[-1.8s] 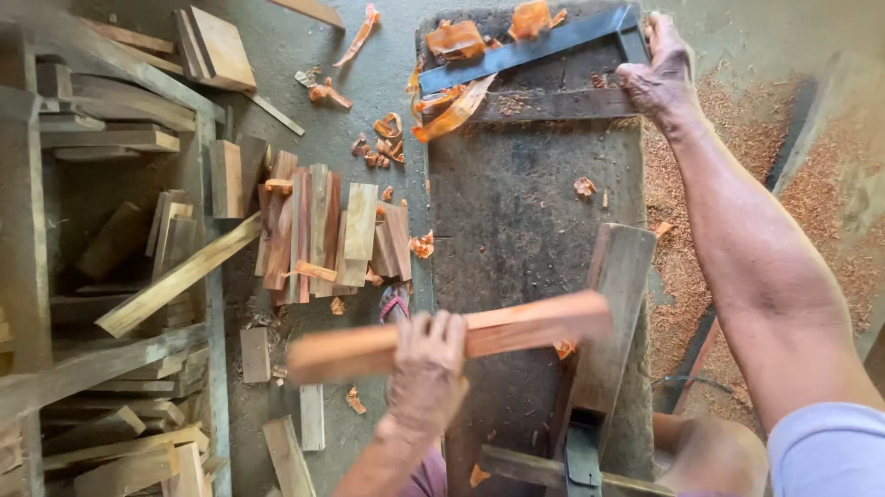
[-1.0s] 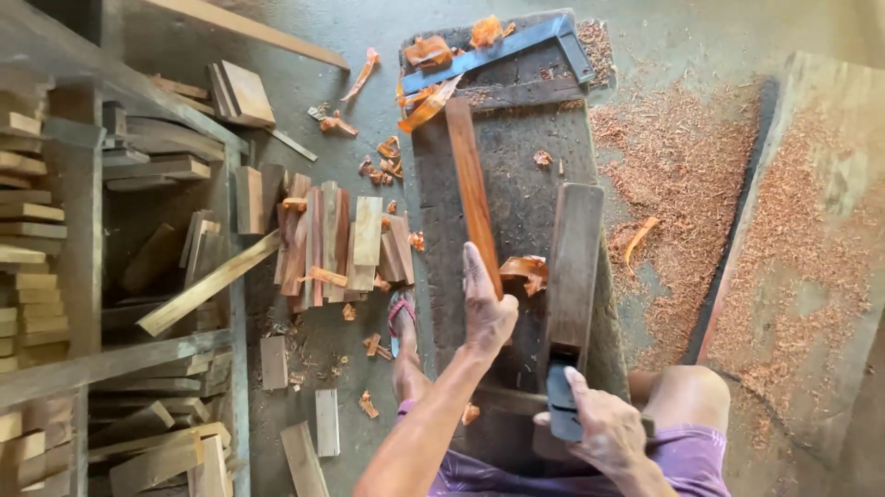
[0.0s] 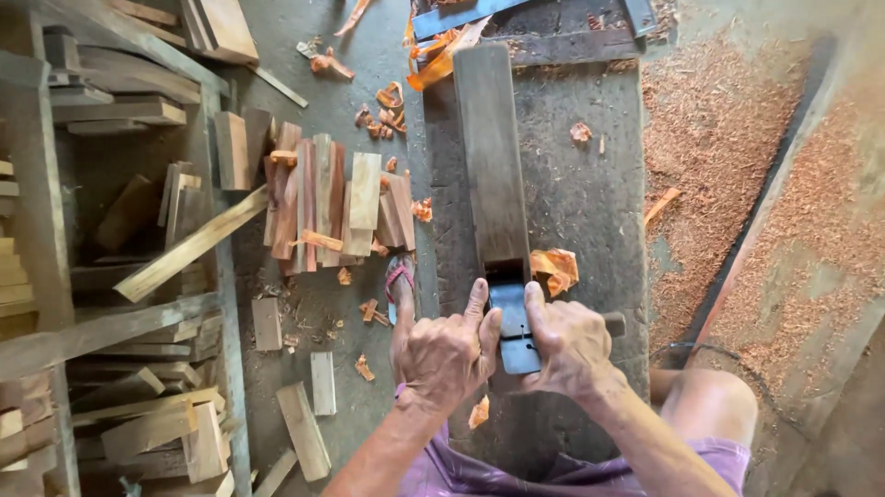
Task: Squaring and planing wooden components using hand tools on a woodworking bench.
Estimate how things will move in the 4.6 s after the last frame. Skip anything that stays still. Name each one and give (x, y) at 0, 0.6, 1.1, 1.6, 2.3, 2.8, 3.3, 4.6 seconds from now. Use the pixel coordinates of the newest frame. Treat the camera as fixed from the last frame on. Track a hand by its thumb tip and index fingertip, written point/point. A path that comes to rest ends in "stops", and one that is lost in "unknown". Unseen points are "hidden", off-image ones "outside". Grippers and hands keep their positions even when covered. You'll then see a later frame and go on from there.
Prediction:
reddish-brown wood strip: hidden (491, 240) (491, 240) (491, 240) (491, 240) (501, 210) (476, 260) (548, 375)
long wooden hand plane: (501, 235) (481, 105) (473, 23) (481, 21) (568, 185) (585, 318) stops
metal try square: (484, 7) (484, 7) (484, 7) (484, 7) (484, 7) (484, 7) outside (478, 336)
left hand: (496, 319)/(478, 287) (475, 172)/(461, 153) (465, 75)/(455, 62) (466, 63)/(459, 57) (461, 169)/(487, 138) (425, 233)/(420, 212) (457, 354)/(418, 303) (502, 338)/(531, 329)
right hand: (507, 364)/(533, 285) (501, 240)/(518, 156) (476, 140)/(503, 94) (482, 125)/(503, 92) (557, 308)/(584, 284) unknown

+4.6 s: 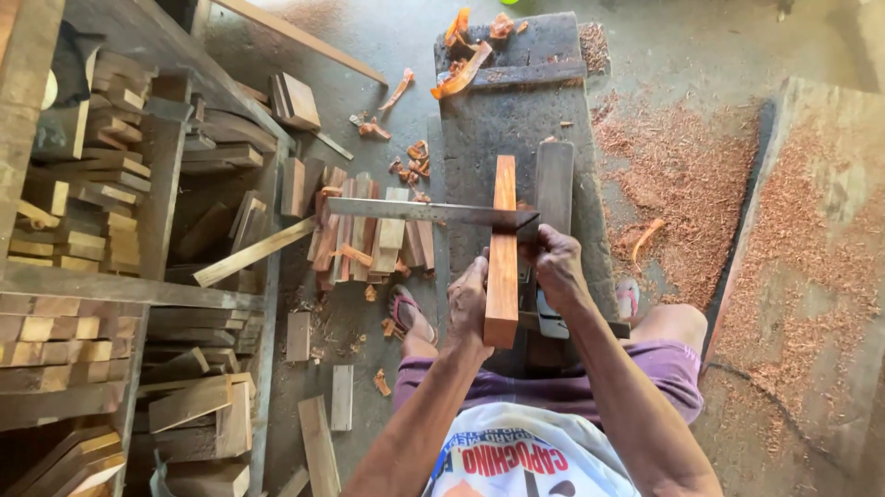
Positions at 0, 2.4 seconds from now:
reddish-brown wood strip: (503, 251) (447, 270)
left hand: (480, 256)/(502, 253) (491, 362)/(477, 321)
right hand: (524, 246)/(516, 241) (555, 140)/(547, 150)

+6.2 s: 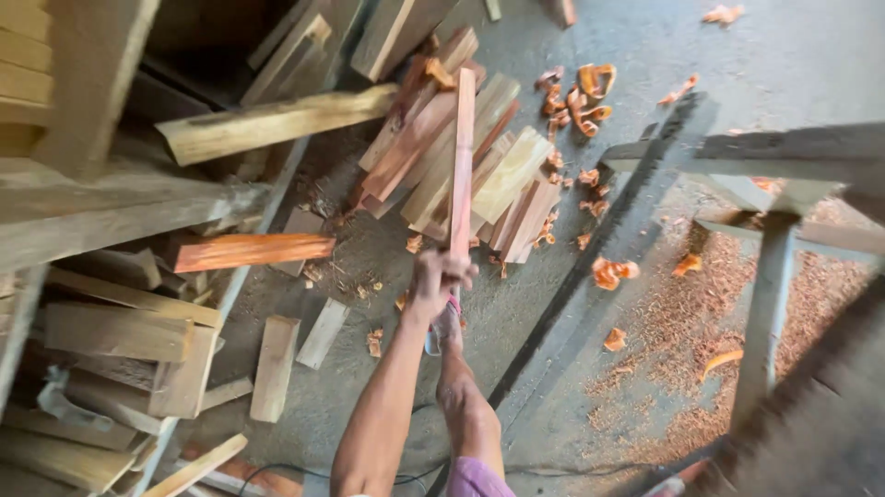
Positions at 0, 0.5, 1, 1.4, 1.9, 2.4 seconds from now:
pale wood strip with a red edge: (462, 173) outside outside outside outside outside
left hand: (460, 261)/(466, 261) outside outside outside outside outside

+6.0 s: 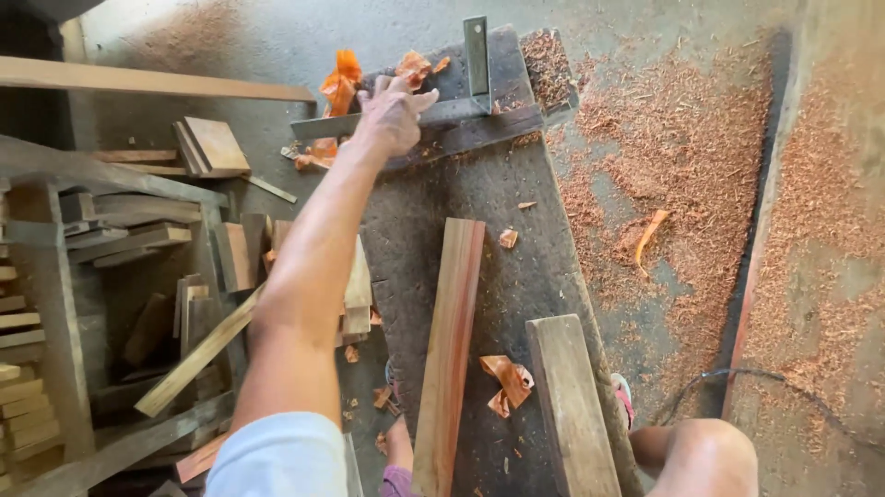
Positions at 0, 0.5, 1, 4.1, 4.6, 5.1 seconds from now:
metal try square: (422, 116) (395, 134) stops
pale wood strip with a red edge: (448, 356) (448, 356) (430, 357) (431, 319) (428, 317) (415, 316)
curled orange wood shaving: (507, 380) (507, 380) (507, 380) (507, 380) (524, 439) outside
left hand: (413, 124)/(434, 98) (430, 148)/(417, 111) (446, 455)/(379, 424) (490, 423)/(430, 382) (508, 454)/(505, 455) (449, 434)/(453, 402)

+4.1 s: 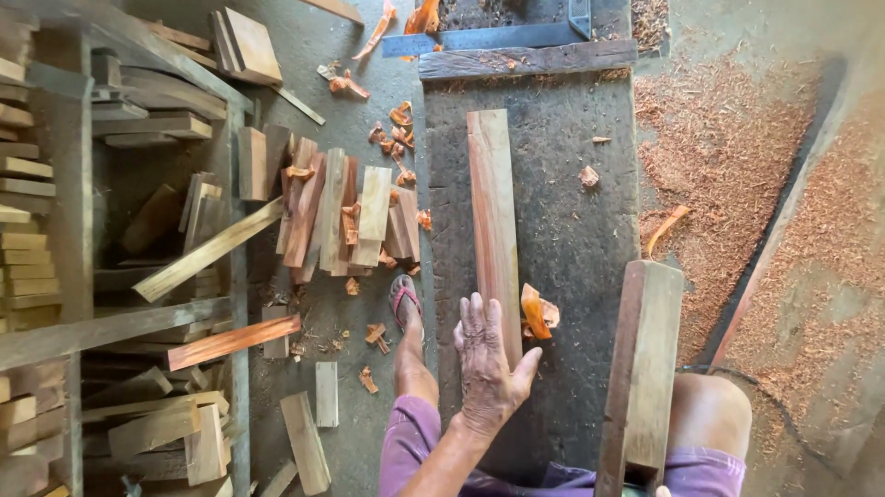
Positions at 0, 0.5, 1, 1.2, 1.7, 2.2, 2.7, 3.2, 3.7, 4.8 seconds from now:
long wooden hand plane: hidden hidden hidden (585, 343) (503, 340) (492, 214) (480, 78) (490, 160) (501, 237) (521, 367)
pale wood strip with a red edge: (495, 242) (490, 241) (494, 224) (503, 211) (489, 193) stops
curled orange wood shaving: (538, 311) (567, 375) (515, 468) stops
left hand: (536, 352)/(488, 300) (554, 381)/(549, 382) (490, 359)/(501, 328) (495, 340)/(501, 299) (503, 425)/(490, 383) (476, 261)/(479, 240) (484, 73)/(482, 64) (492, 227)/(476, 190) (489, 291)/(485, 268) (512, 417)/(498, 380)

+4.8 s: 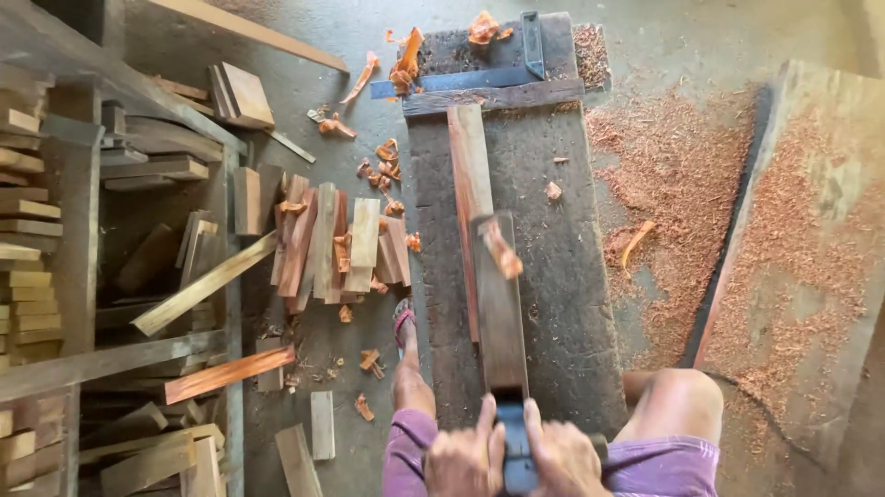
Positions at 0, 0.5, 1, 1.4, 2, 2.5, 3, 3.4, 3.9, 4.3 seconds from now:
long wooden hand plane: (505, 373) (469, 107) (472, 78) (469, 173) (467, 219) (453, 94) (482, 307) (482, 232) (461, 80) (467, 166)
left hand: (500, 418)/(485, 385) (462, 123)/(455, 113) (468, 72)/(460, 48) (474, 217)/(461, 189) (454, 264)/(454, 247) (449, 128)/(438, 100) (478, 364)/(468, 336) (470, 285)/(466, 267) (456, 85)/(439, 87) (463, 192)/(455, 176)
right hand: (525, 459)/(532, 387) (471, 172)/(494, 138) (454, 127)/(488, 98) (484, 250)/(497, 183) (479, 322)/(495, 250) (460, 138)/(477, 102) (493, 425)/(511, 336) (481, 350)/(506, 265) (463, 121)/(485, 96) (476, 233)/(490, 174)

